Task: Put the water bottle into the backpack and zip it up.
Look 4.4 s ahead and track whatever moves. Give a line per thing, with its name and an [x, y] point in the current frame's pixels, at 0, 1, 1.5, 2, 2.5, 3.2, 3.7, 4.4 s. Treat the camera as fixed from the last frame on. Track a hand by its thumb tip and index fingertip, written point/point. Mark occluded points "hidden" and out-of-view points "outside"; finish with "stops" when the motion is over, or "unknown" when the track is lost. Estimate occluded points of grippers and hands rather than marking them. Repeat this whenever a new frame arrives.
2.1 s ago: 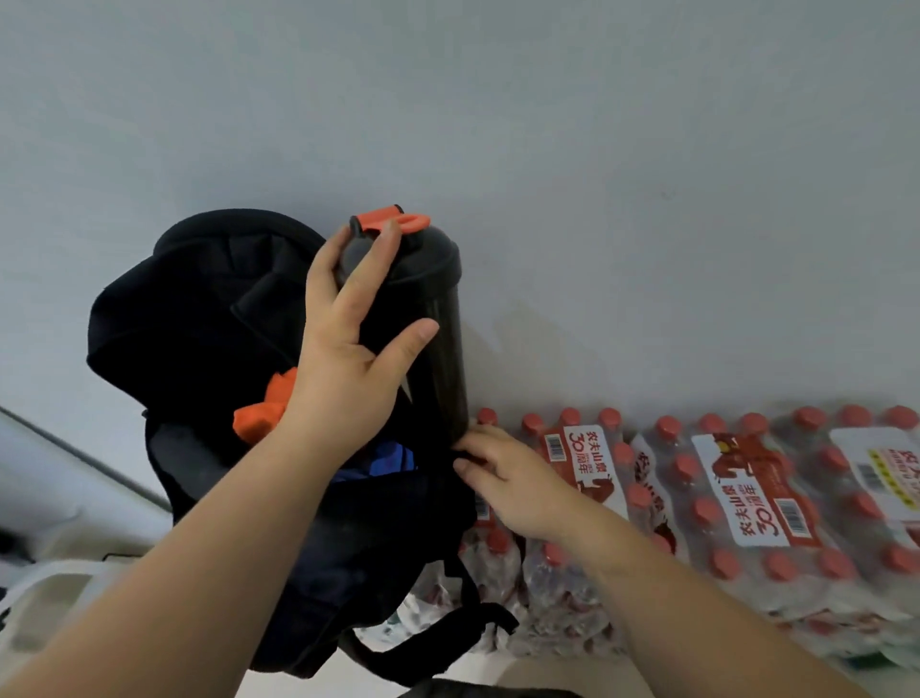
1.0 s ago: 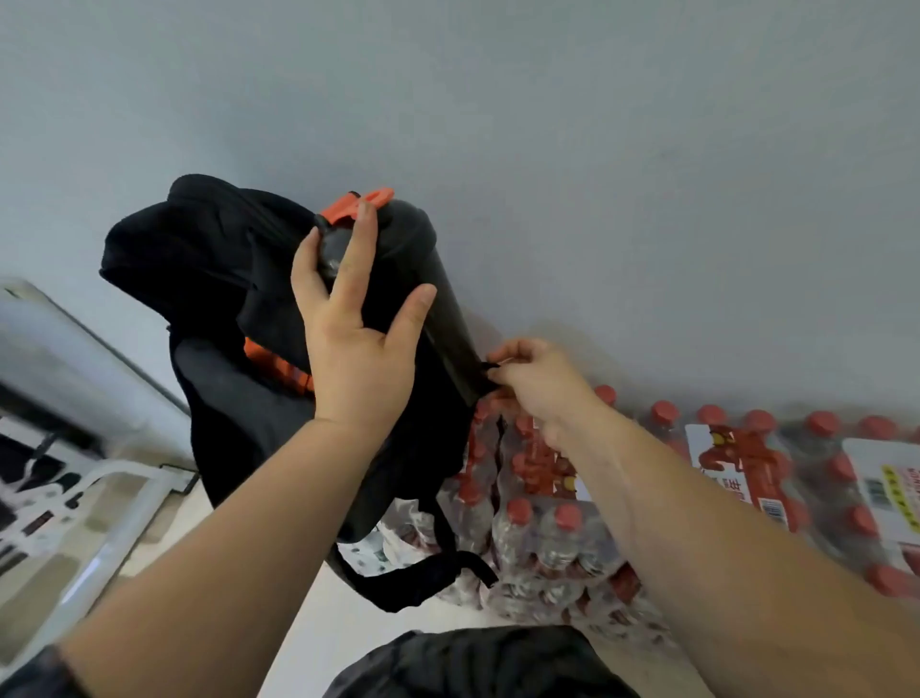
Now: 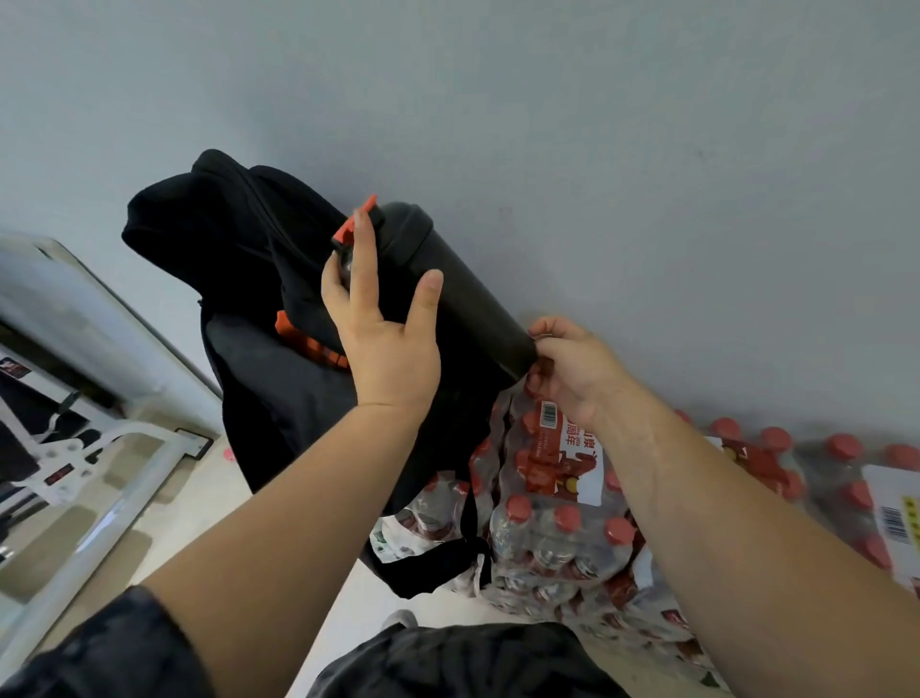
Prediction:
black shaker bottle with orange cap: [440, 288] [469, 299] [465, 301] [475, 307] [478, 318] [477, 330] [453, 328] [262, 308]
black backpack: [323, 360] [334, 362] [332, 360] [337, 357] [339, 362] [344, 374] [314, 373] [191, 383]
left hand: [437, 274]/[363, 211] [458, 323]/[474, 267] [475, 323]/[472, 261] [453, 338]/[479, 285] [461, 337]/[483, 308] [463, 357]/[489, 329] [428, 334]/[464, 293] [134, 315]/[136, 300]
right hand: [534, 357]/[529, 337] [511, 345]/[515, 332] [511, 345]/[515, 333] [512, 339]/[524, 328] [515, 341]/[527, 328] [518, 341]/[511, 329] [483, 307]/[506, 289] [94, 250]/[110, 223]

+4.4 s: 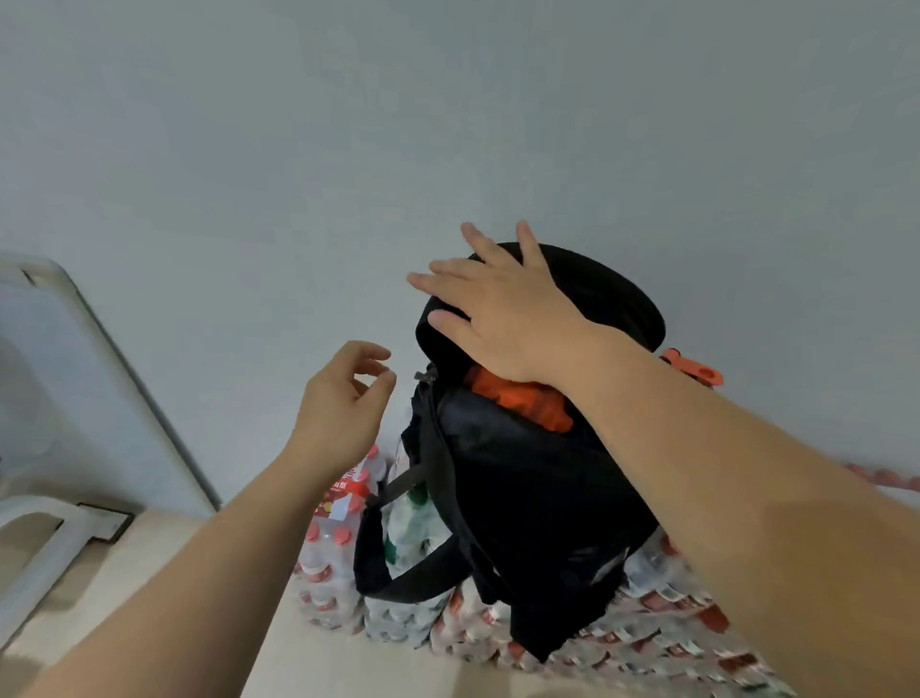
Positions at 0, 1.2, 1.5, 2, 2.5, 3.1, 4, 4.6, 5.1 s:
black backpack: [532, 439] [522, 439] [521, 441] [525, 442] [523, 444] [517, 453] [516, 452] [521, 419] [526, 418]
left hand: [386, 368]/[390, 353] [431, 392]/[441, 377] [449, 393]/[450, 387] [452, 382]/[455, 379] [448, 367]/[449, 364] [463, 386]/[467, 380] [487, 393]/[484, 383] [450, 360]/[450, 346] [486, 373]/[481, 373]
right hand: [434, 306]/[414, 278] [437, 381]/[442, 377] [447, 391]/[448, 386] [459, 382]/[453, 366] [482, 370]/[479, 354] [482, 381]/[475, 362] [494, 380]/[489, 360] [552, 352]/[555, 331] [584, 362]/[593, 348]

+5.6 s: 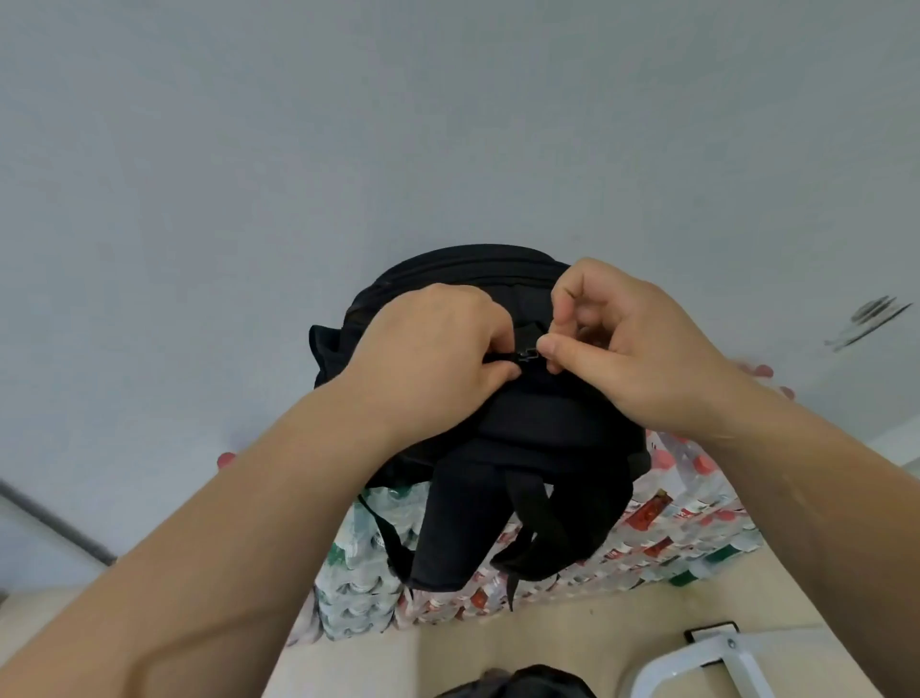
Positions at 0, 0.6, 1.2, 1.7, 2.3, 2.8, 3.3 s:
black backpack: [486, 400] [570, 395] [597, 379] [592, 368] [576, 386] [552, 388] [549, 414]
left hand: [524, 358]/[511, 346] [613, 374]/[590, 350] [658, 375]/[615, 346] [611, 358]/[603, 361] [619, 368]/[613, 372] [614, 367]/[605, 372] [658, 381]/[625, 373]
right hand: [540, 340]/[559, 326] [613, 362]/[644, 351] [643, 357]/[667, 351] [642, 348]/[668, 345] [636, 372]/[660, 370] [607, 370]/[639, 373] [618, 362]/[627, 363]

